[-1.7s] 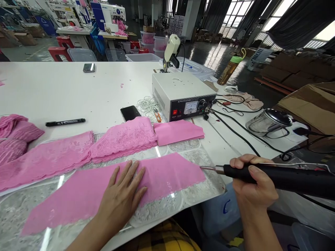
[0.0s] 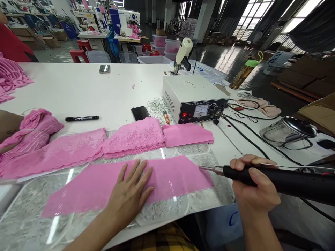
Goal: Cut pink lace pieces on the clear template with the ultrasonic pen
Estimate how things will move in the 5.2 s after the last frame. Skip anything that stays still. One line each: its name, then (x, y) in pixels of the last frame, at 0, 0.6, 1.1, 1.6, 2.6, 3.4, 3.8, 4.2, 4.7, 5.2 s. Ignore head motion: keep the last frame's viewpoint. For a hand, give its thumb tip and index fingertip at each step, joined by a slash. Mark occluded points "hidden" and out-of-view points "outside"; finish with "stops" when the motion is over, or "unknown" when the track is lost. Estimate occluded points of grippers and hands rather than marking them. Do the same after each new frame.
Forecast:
black ultrasonic cutting pen: (277, 181) (271, 176) (256, 168) (251, 166) (242, 161) (222, 157) (216, 157) (205, 155) (198, 158) (190, 162)
left hand: (150, 185)/(153, 168) (150, 185)/(152, 169) (151, 185)/(152, 170) (152, 186)/(153, 170) (153, 188)/(151, 171) (152, 187)/(150, 171) (153, 189)/(149, 171) (152, 191)/(148, 172) (151, 205)/(147, 184) (148, 229)/(151, 206)
right hand: (249, 171)/(254, 165) (242, 168)/(246, 163) (235, 164)/(241, 158) unknown

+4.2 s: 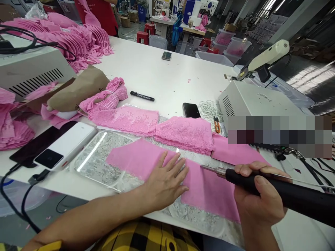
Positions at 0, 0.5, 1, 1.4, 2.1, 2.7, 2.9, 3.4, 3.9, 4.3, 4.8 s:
black ultrasonic cutting pen: (280, 191) (270, 190) (256, 188) (260, 193) (260, 198) (333, 236) outside outside (281, 249) hidden hidden
layered pink lace panel: (212, 190) (212, 190) (212, 190) (212, 190) (212, 190) (212, 190) (212, 184) (208, 189) (154, 170) (145, 172) (140, 159)
layered pink lace panel: (136, 158) (136, 158) (136, 158) (136, 158) (136, 158) (136, 158) (136, 158) (136, 158) (140, 167) (143, 174) (143, 159)
left hand: (189, 188)/(188, 168) (191, 202)/(187, 179) (184, 221)/(187, 201) (182, 222)/(186, 203) (183, 223)/(186, 205) (206, 241)/(199, 228) (248, 239)/(241, 231) (233, 181)/(230, 180) (121, 156)/(121, 157) (113, 165)/(118, 156) (117, 140)/(119, 141)
right hand: (255, 178)/(263, 175) (249, 180)/(256, 174) (234, 180)/(240, 174) (240, 185)/(243, 180) (236, 190)/(241, 184) outside outside unknown

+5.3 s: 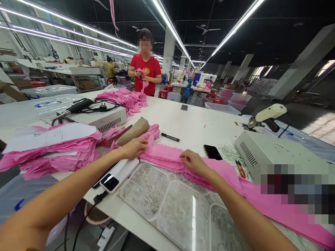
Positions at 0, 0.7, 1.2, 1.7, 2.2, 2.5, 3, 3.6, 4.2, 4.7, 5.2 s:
pink floral lace piece: hidden (217, 171) (217, 172) (211, 172) (187, 214) (196, 209) stops
pink floral lace piece: hidden hidden hidden hidden (216, 180) (214, 173) (214, 173) (211, 169) (258, 177) (263, 176) (270, 247)
left hand: (146, 149)/(145, 152) (198, 173)/(198, 167) (197, 170)/(195, 164) (193, 160)/(192, 155) (163, 193)/(163, 197) (193, 177)/(194, 177) (198, 173)/(198, 167) (206, 167)/(205, 167) (233, 177)/(235, 179) (254, 193)/(250, 187) (235, 246)/(233, 246)
right hand: (183, 155)/(182, 156) (210, 182)/(207, 176) (208, 179)/(205, 174) (230, 180)/(222, 173) (216, 220)/(205, 212) (210, 182)/(206, 175) (210, 182)/(206, 177) (210, 163)/(207, 162) (294, 166)/(289, 167) (298, 167)/(294, 167) outside

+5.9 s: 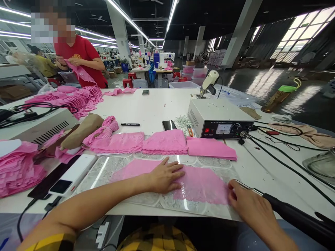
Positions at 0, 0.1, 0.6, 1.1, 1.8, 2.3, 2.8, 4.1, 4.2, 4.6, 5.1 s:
plain pink mesh piece: hidden hidden (213, 149) (211, 148) (201, 179) (202, 186) (205, 184) (204, 181) (205, 181) (204, 181) (199, 188)
plain pink mesh piece: (210, 148) (210, 148) (210, 148) (211, 148) (201, 178) (202, 185) (205, 184) (204, 180) (204, 181) (206, 181) (212, 187)
left hand: (180, 187)/(185, 175) (181, 177)/(185, 171) (196, 153)/(195, 150) (197, 151)/(197, 147) (184, 182)/(182, 186) (183, 190)/(181, 194) (197, 211)/(192, 194) (209, 197)/(207, 201) (208, 196)/(208, 201) (205, 195)/(207, 201) (200, 190)/(200, 195)
right hand: (231, 192)/(229, 191) (230, 188)/(229, 188) (226, 172)/(226, 174) (211, 157)/(210, 153) (224, 188)/(217, 184) (229, 202)/(219, 191) (232, 202)/(221, 190) (232, 202)/(220, 189) (232, 202)/(220, 189) (233, 203)/(223, 188) (232, 193)/(220, 181)

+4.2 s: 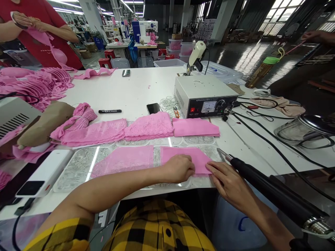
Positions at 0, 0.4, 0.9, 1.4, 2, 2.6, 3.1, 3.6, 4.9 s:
plain pink mesh piece: (188, 159) (190, 159) (195, 164) (145, 158) (140, 164) (139, 164) (135, 164) (137, 164) (121, 156)
left hand: (192, 172)/(192, 176) (190, 171)/(191, 176) (184, 168)/(184, 172) (133, 136)/(141, 150) (127, 156)/(129, 153) (117, 160)/(120, 159) (108, 166)/(119, 156) (111, 172)/(120, 170) (165, 176)/(175, 166)
right hand: (213, 174)/(202, 164) (213, 174)/(205, 163) (213, 166)/(202, 157) (143, 149)/(127, 149) (133, 148)/(129, 145) (156, 152)/(159, 155) (147, 168)/(146, 168) (149, 172)/(149, 176) (208, 170)/(209, 162)

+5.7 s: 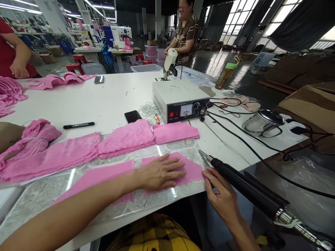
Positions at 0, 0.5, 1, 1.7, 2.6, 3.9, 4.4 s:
black ultrasonic cutting pen: (245, 185) (262, 185) (280, 184) (273, 187) (267, 178) (227, 153) (215, 151)

